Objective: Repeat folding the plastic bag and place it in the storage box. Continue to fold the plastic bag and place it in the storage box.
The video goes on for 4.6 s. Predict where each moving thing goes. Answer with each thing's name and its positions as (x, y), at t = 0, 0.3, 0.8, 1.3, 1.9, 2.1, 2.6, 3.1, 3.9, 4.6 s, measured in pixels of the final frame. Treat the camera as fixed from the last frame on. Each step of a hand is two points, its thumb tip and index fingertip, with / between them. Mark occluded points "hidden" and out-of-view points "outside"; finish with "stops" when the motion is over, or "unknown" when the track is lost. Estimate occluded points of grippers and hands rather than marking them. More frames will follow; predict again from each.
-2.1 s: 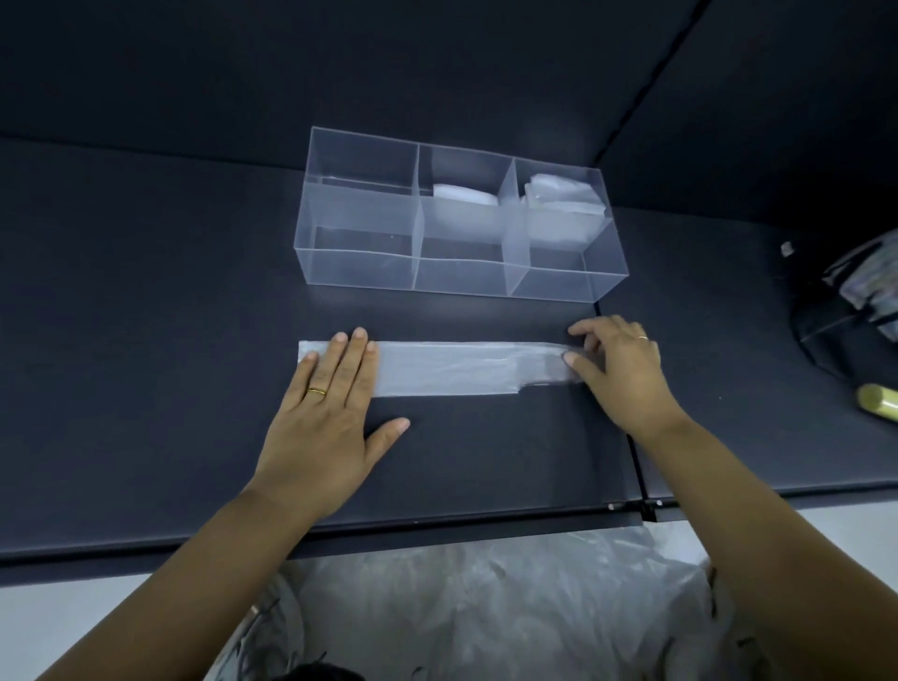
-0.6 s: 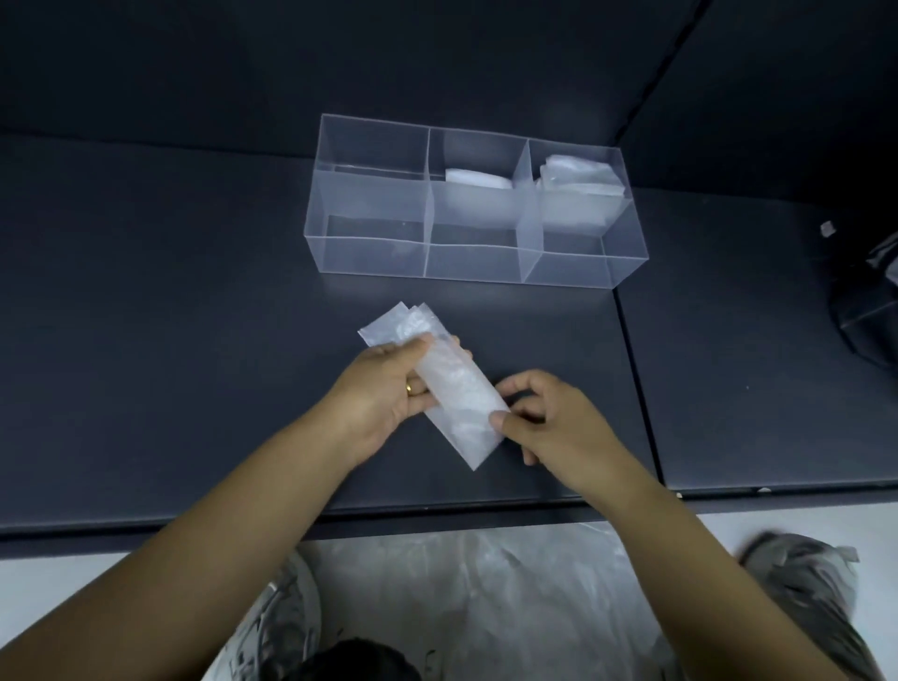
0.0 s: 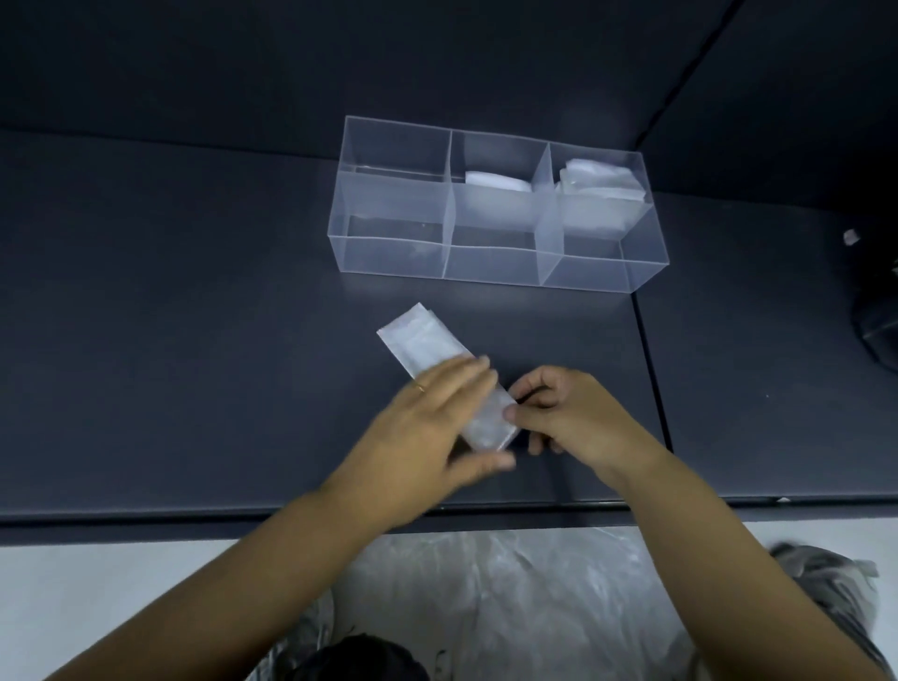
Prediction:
translucent plastic bag: (446, 368) (448, 373) (450, 358) (452, 368) (435, 366) (434, 364) (455, 257) (488, 180) stops
left hand: (507, 445)/(487, 368) (466, 430)/(482, 390) (448, 337)/(455, 365) (445, 388)/(440, 339) (452, 397)/(396, 318) (455, 404)/(383, 314) (453, 236)/(454, 230) (440, 287)/(419, 221) (469, 468)/(444, 394) (574, 479)/(571, 379)
right hand: (503, 408)/(508, 399) (510, 387)/(504, 381) (465, 364)/(467, 374) (459, 368)/(460, 367) (466, 368)/(476, 375) (451, 374)/(458, 373) (474, 245)/(484, 255) (518, 176)/(539, 168) (632, 579)/(709, 554) (892, 441)/(735, 433)

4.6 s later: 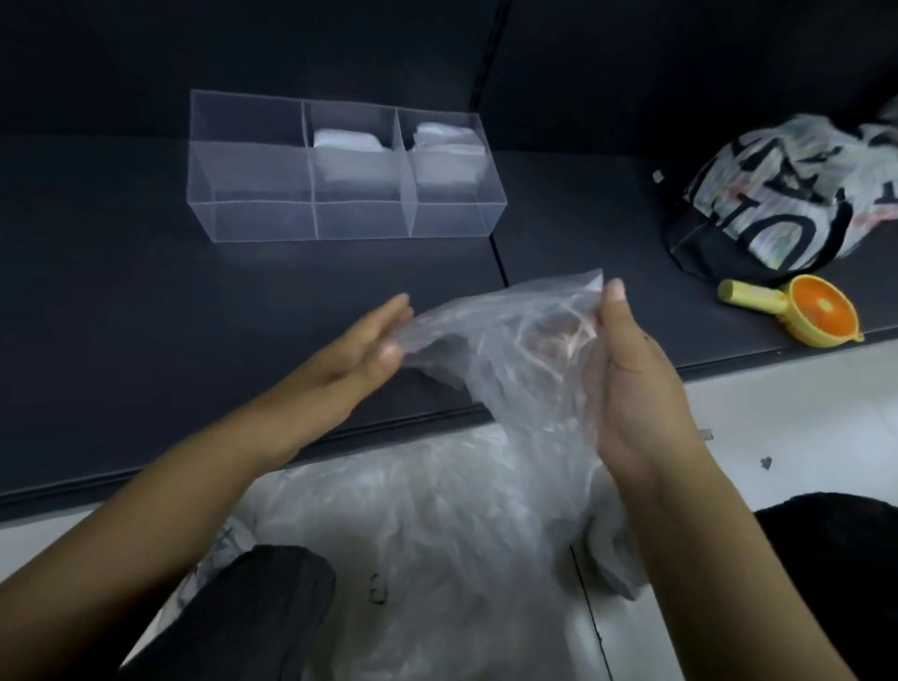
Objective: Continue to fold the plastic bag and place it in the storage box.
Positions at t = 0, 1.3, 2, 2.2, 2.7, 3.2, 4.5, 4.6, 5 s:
translucent plastic bag: (526, 372) (316, 325) (308, 308) (340, 286) (299, 321) (266, 356) (286, 324) (293, 327) (302, 333)
left hand: (396, 341)/(411, 288) (214, 253)/(240, 251) (195, 256)/(233, 253) (214, 277)/(244, 262) (287, 225)/(292, 242) (182, 251)/(192, 265) (182, 278)/(180, 265) (168, 247)/(209, 265) (189, 249)/(195, 246)
right hand: (610, 282)/(539, 311) (382, 275)/(386, 274) (399, 235)/(400, 243) (412, 204)/(413, 214) (354, 229)/(356, 230) (350, 276)/(360, 199) (449, 243)/(445, 221) (446, 242)/(438, 220) (415, 243)/(427, 238)

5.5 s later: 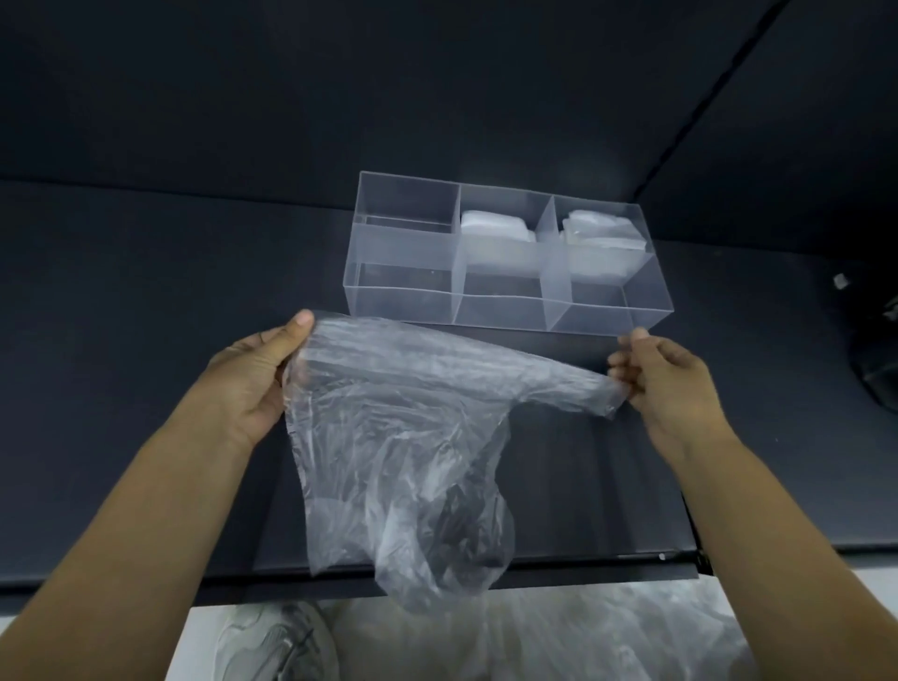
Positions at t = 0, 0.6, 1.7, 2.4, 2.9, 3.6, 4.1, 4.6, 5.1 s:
translucent plastic bag: (410, 435) (510, 409) (502, 418) (518, 449) (525, 448) (494, 452) (477, 458) (476, 421) (481, 420)
left hand: (314, 314)/(323, 324) (309, 299)/(312, 323) (408, 494)/(379, 394) (453, 499)/(412, 418) (444, 408)/(427, 346) (425, 591)/(455, 547) (365, 490)/(386, 484) (386, 353)/(378, 367) (395, 379)/(411, 354)
right hand: (635, 328)/(617, 344) (631, 351)/(643, 357) (695, 447)/(681, 473) (732, 512)/(735, 526) (437, 402)/(453, 353) (447, 628)/(458, 522) (617, 528)/(614, 549) (642, 429)/(650, 461) (634, 405)/(649, 450)

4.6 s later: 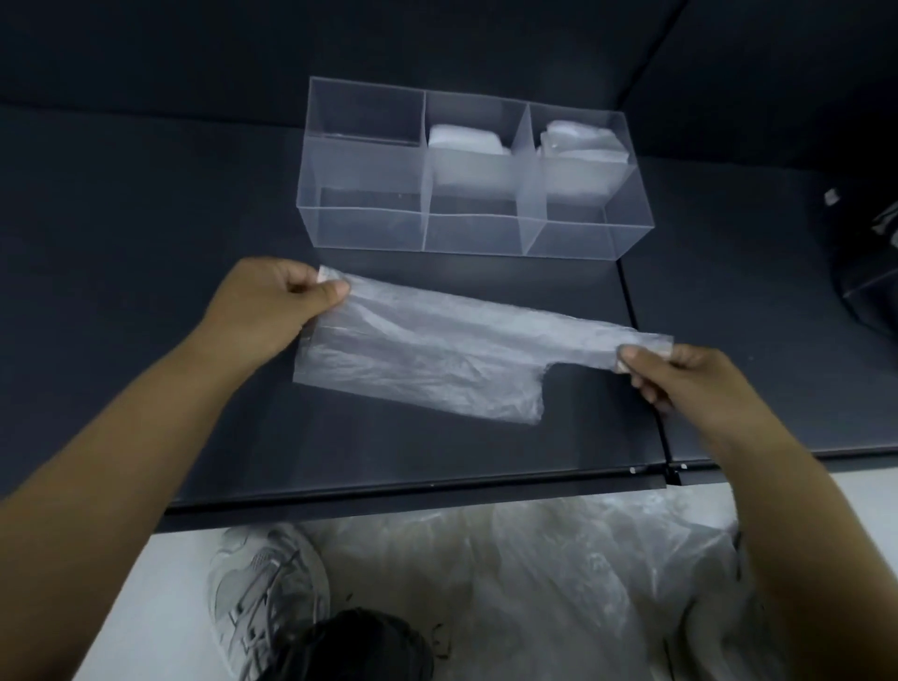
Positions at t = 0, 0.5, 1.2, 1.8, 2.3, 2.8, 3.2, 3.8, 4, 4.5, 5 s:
translucent plastic bag: (449, 348) (454, 348) (428, 340) (442, 344) (448, 340) (436, 329) (445, 323) (451, 322) (462, 322) (469, 327) (463, 379)
left hand: (350, 280)/(344, 296) (360, 306)/(377, 280) (423, 389)/(368, 301) (452, 441)/(443, 345) (431, 382)/(437, 374) (331, 339)/(342, 341) (356, 329)/(359, 303) (426, 387)/(392, 324) (425, 387)/(391, 324) (416, 382)/(403, 313) (588, 479)/(580, 349)
right hand: (618, 350)/(625, 381) (612, 328)/(625, 371) (437, 345)/(460, 289) (522, 422)/(522, 407) (509, 393)/(528, 347) (522, 320)/(528, 347) (518, 307)/(522, 330) (462, 349)/(472, 289) (573, 323)/(580, 277) (602, 323)/(611, 328) (589, 405)/(589, 404)

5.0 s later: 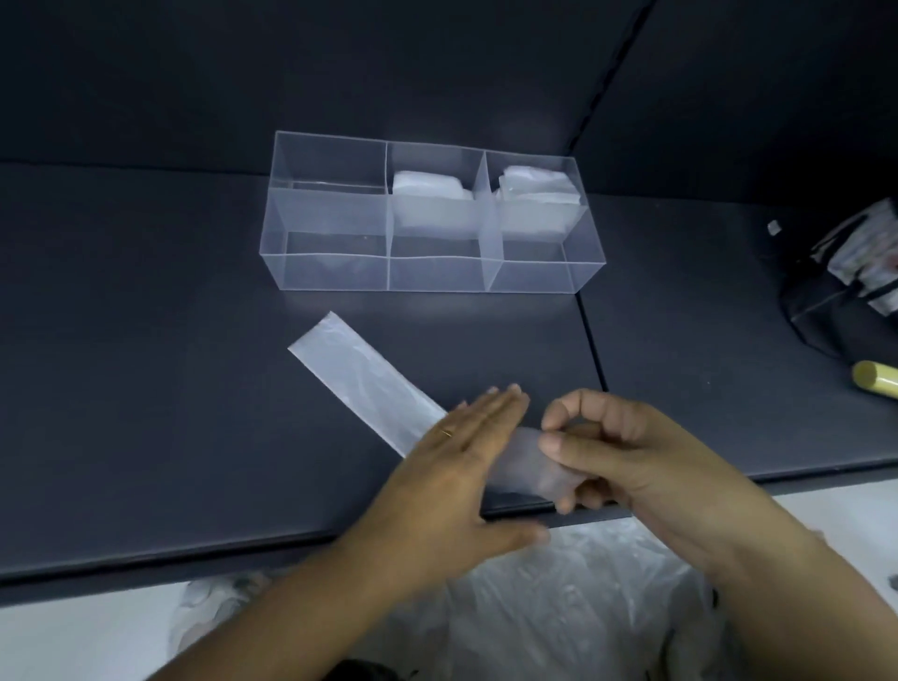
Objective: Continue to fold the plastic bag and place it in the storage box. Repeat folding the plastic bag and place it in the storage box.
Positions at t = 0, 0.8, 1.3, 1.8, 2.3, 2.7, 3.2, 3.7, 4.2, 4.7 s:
translucent plastic bag: (421, 418) (394, 405) (385, 393) (383, 383) (382, 383) (386, 381) (384, 384) (399, 268) (436, 190) (442, 192)
left hand: (547, 514)/(533, 385) (341, 331)/(367, 336) (444, 502)/(429, 409) (370, 365)/(392, 370) (354, 370)/(351, 333) (396, 408)/(368, 329) (399, 416)/(343, 329) (376, 248)/(366, 210) (380, 299)/(359, 231) (423, 458)/(398, 385)
right hand: (539, 442)/(540, 440) (435, 433)/(437, 414) (439, 413)/(437, 409) (395, 396)/(394, 373) (400, 373)/(400, 380) (404, 390)/(432, 371) (398, 389)/(407, 392) (425, 259)/(431, 269) (467, 184)/(484, 181) (587, 523)/(591, 556)

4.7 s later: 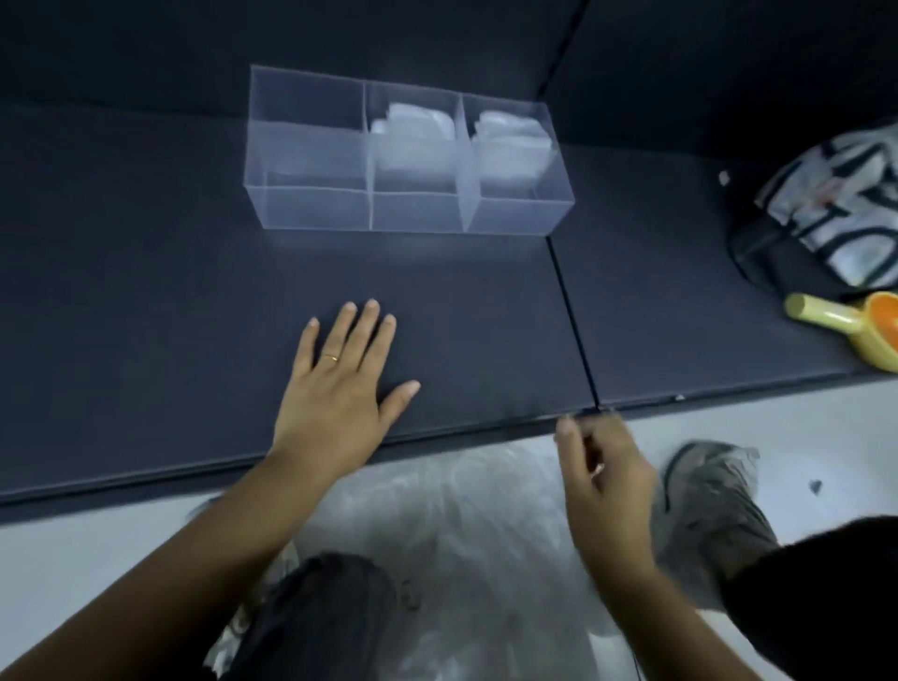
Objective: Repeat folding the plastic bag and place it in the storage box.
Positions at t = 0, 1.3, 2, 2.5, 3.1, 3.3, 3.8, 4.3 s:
translucent plastic bag: hidden (698, 247) hidden hidden hidden hidden (651, 286) (428, 337)
left hand: (410, 378)/(382, 318) (497, 72)/(505, 82) unknown
right hand: (557, 419)/(561, 450) outside/(710, 54) unknown

